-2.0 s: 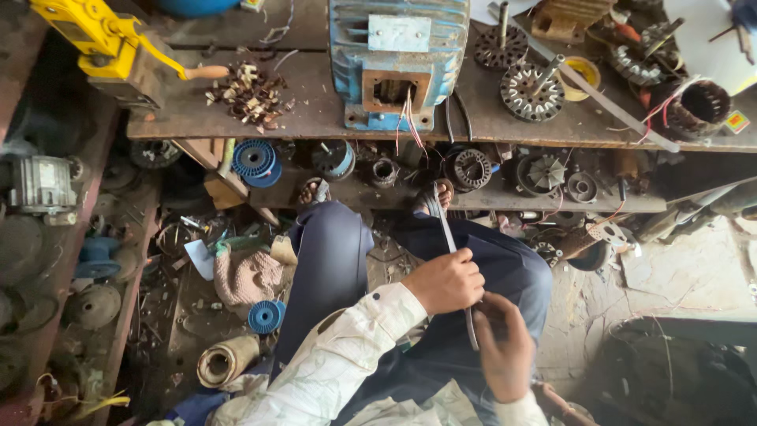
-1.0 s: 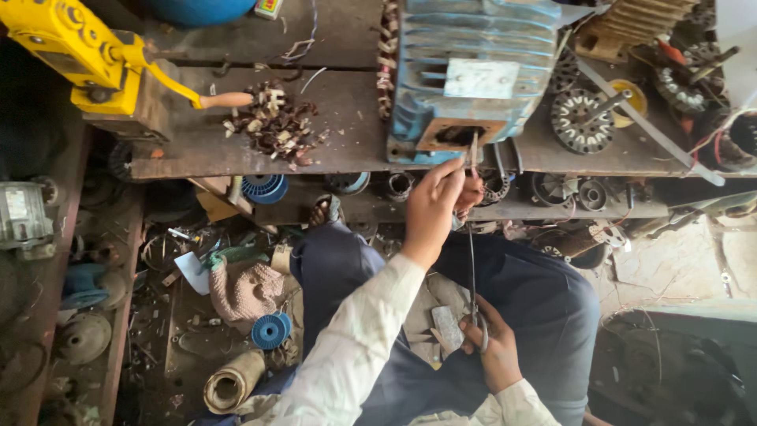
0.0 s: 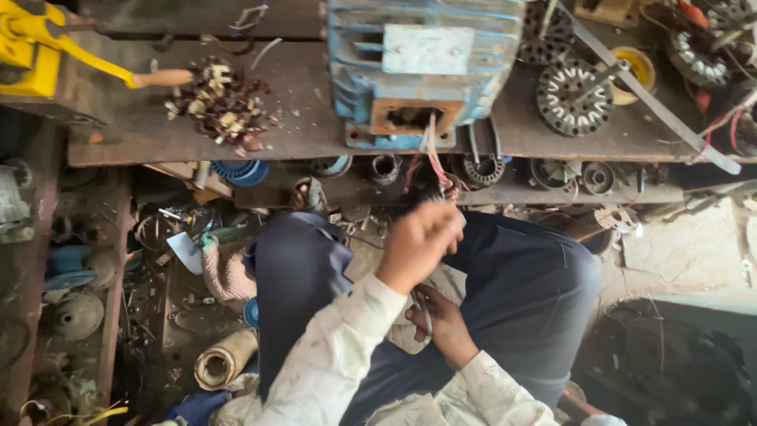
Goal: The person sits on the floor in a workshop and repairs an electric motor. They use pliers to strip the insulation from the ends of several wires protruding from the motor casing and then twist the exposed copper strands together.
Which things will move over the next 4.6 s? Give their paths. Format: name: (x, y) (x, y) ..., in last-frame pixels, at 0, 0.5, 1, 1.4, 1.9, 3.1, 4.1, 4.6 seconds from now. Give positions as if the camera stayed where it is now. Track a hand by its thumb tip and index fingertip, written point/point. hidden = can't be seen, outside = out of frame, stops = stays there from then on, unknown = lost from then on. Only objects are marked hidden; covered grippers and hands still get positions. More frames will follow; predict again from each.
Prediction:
large metal scissors: (421, 305) (449, 272) (482, 266) (504, 281) (504, 284) (536, 175) (536, 189) (538, 185)
sleeved copper motor lead wires: (431, 151) (420, 142) (420, 143) (435, 137) (446, 148) (430, 168) (425, 167) (431, 174)
left hand: (462, 220)/(464, 211) (362, 136)/(384, 123) (405, 201)/(412, 196) (435, 158)/(455, 156) (438, 200)/(452, 211) (417, 168)/(425, 158) (408, 149)/(403, 143) (414, 159)/(409, 147)
right hand: (411, 315)/(413, 290) (448, 308)/(446, 277) (495, 284)/(468, 269) (508, 310)/(490, 283) (489, 315)/(499, 284) (523, 202)/(547, 179) (524, 215)/(547, 194) (525, 216)/(550, 198)

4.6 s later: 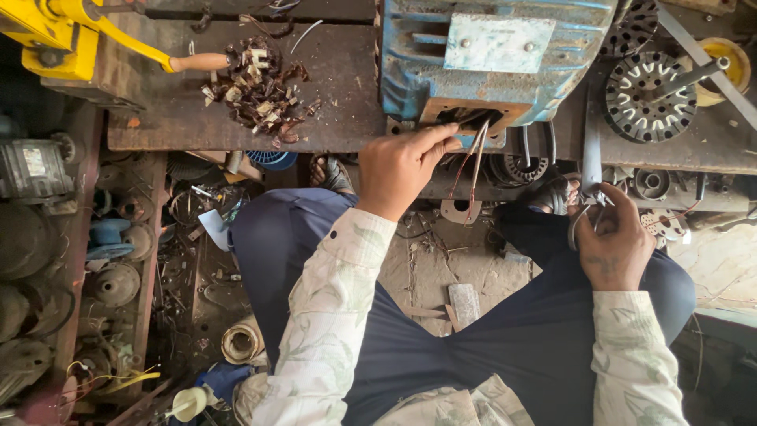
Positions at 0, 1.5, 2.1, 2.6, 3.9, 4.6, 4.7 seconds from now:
large metal scissors: (591, 178) (582, 140) (587, 117) stops
steel pliers with dark handles: (538, 137) (538, 137) (538, 137) (568, 112) (535, 268) (533, 281) (537, 281)
sleeved copper motor lead wires: (473, 160) (466, 152) (478, 154) (472, 146) (487, 143) stops
left hand: (458, 143)/(454, 129) (460, 221)/(467, 225) (481, 203)/(491, 194) (473, 198)/(483, 188) (524, 194)/(520, 176) (502, 205)/(504, 179) (501, 204)/(506, 175)
right hand: (573, 211)/(604, 193) (587, 136)/(592, 120) (522, 127)/(545, 116) (542, 115)/(553, 118) (485, 295)/(503, 293) (489, 297)/(482, 287) (495, 294)/(485, 288)

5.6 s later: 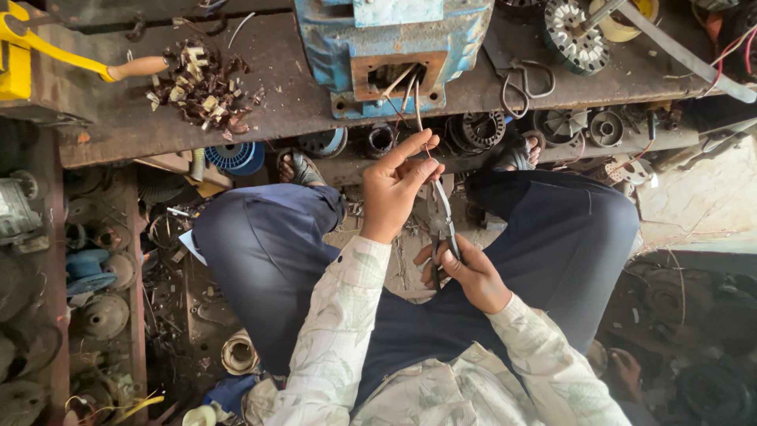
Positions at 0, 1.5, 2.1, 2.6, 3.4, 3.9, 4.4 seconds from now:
large metal scissors: (511, 69) (511, 69) (511, 69) (497, 92) (558, 229) (473, 176) (463, 167)
steel pliers with dark handles: (442, 227) (437, 233) (435, 234) (421, 232) (419, 237) stops
left hand: (430, 163)/(426, 132) (442, 239)/(466, 238) (444, 240)/(451, 262) (438, 242)/(432, 259) (438, 245)/(430, 261) (431, 249)/(421, 263) (430, 254)/(423, 269)
right hand: (446, 255)/(441, 263) (461, 251)/(439, 246) (548, 105)/(552, 92) (502, 119)/(495, 72) (534, 226)/(540, 204) (458, 181)/(456, 166) (441, 183)/(458, 179)

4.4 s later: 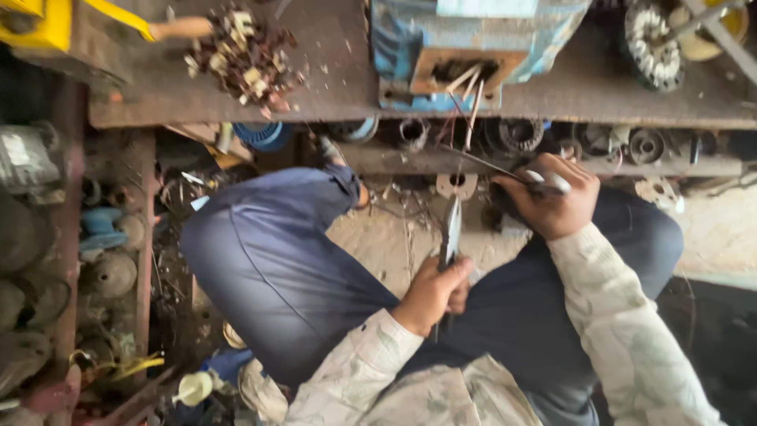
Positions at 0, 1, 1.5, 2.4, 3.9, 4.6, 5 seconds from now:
large metal scissors: (515, 175) (506, 206) (509, 178) (523, 183) (560, 167) (562, 193) (522, 181)
steel pliers with dark handles: (451, 246) (449, 260) (438, 234) (451, 256) (454, 248) (437, 231) (358, 200)
sleeved copper motor lead wires: (471, 112) (467, 140) (461, 120) (467, 144) (497, 115) (486, 131) (480, 141)
left hand: (466, 263)/(457, 277) (462, 266)/(448, 292) (460, 254)/(446, 258) (461, 274)/(455, 287) (483, 292)/(463, 282) (428, 252)/(421, 243) (353, 194)/(348, 197)
right hand: (490, 190)/(510, 189) (482, 193)/(503, 188) (508, 194)/(533, 199) (490, 191)/(519, 190) (543, 196)/(526, 175) (578, 201)/(598, 197) (555, 182)/(553, 184)

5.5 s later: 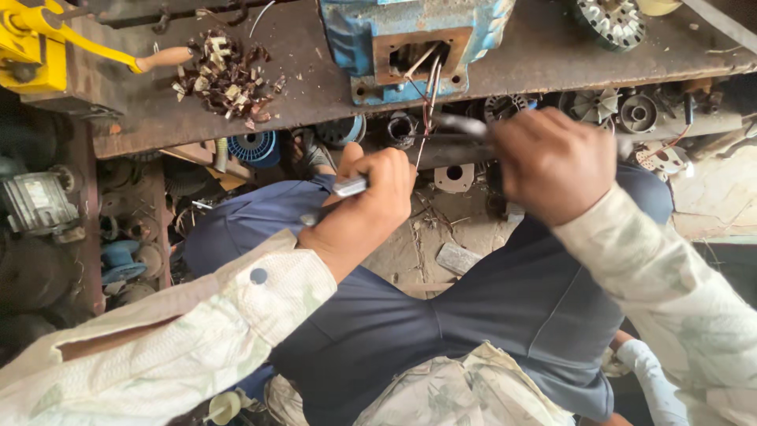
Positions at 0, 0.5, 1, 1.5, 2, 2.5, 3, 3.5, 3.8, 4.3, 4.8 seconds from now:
large metal scissors: (491, 130) (471, 144) (479, 125) (502, 126) (521, 128) (558, 130) (530, 162) (477, 145) (479, 152) (467, 181) (504, 158)
steel pliers with dark handles: (355, 186) (465, 225) (462, 185) (430, 268) (395, 357) stops
sleeved copper motor lead wires: (428, 106) (441, 95) (423, 97) (419, 100) (419, 100) (428, 100) (430, 92) (417, 92) (413, 95) (420, 94) (428, 104)
left hand: (350, 144)/(363, 170) (422, 170)/(437, 204) (450, 161)/(463, 169) (434, 275)/(431, 264) (392, 393)/(383, 366) (412, 178)/(421, 168) (425, 168)/(422, 175) (425, 182)/(420, 189) (426, 185)/(421, 192) (424, 178)/(420, 187) (425, 181)/(421, 175)
right hand: (501, 144)/(493, 141) (493, 159)/(485, 154) (490, 138)/(503, 132) (509, 139)/(517, 126) (515, 135)/(527, 125) (543, 136)/(559, 126) (520, 157)/(528, 150) (504, 153)/(504, 147) (487, 157)/(483, 149) (495, 184)/(488, 174) (505, 163)/(512, 156)

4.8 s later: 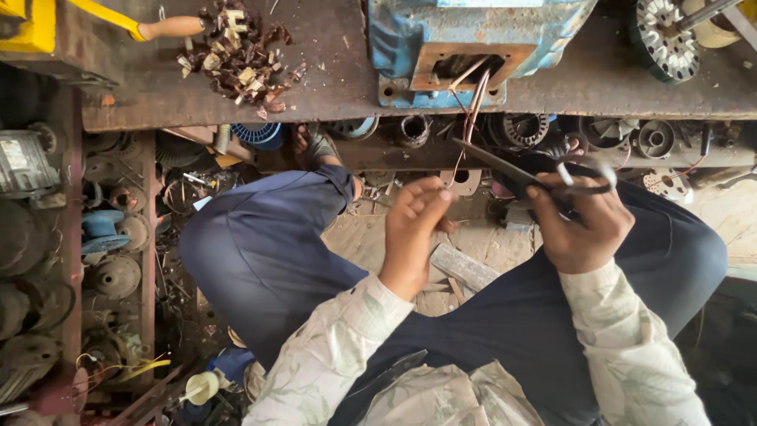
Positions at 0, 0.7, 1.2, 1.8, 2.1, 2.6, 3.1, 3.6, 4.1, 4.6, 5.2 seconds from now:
large metal scissors: (538, 181) (505, 182) (496, 201) (521, 167) (492, 178) (489, 202) (577, 188) (504, 185) (510, 192) (573, 203) (601, 198)
sleeved copper motor lead wires: (471, 118) (470, 116) (464, 110) (469, 115) (464, 105) (465, 118) (477, 105) (464, 115) (475, 107) (461, 114) (463, 112)
left hand: (446, 194)/(441, 186) (447, 182)/(442, 188) (433, 186)/(427, 189) (447, 188)/(440, 196) (428, 182)/(423, 188) (421, 197)/(416, 204) (468, 170)/(462, 137) (419, 171)/(449, 151) (427, 186)/(459, 157) (409, 163)/(428, 160) (461, 92)/(474, 46)
right hand: (538, 185)/(548, 181) (509, 189)/(517, 173) (498, 191)/(510, 193) (513, 176)/(528, 181) (499, 194)/(502, 184) (484, 207)/(489, 191) (558, 191)/(571, 184) (515, 194)/(524, 190) (503, 192)/(508, 181) (556, 203)/(591, 197) (581, 199)/(598, 185)

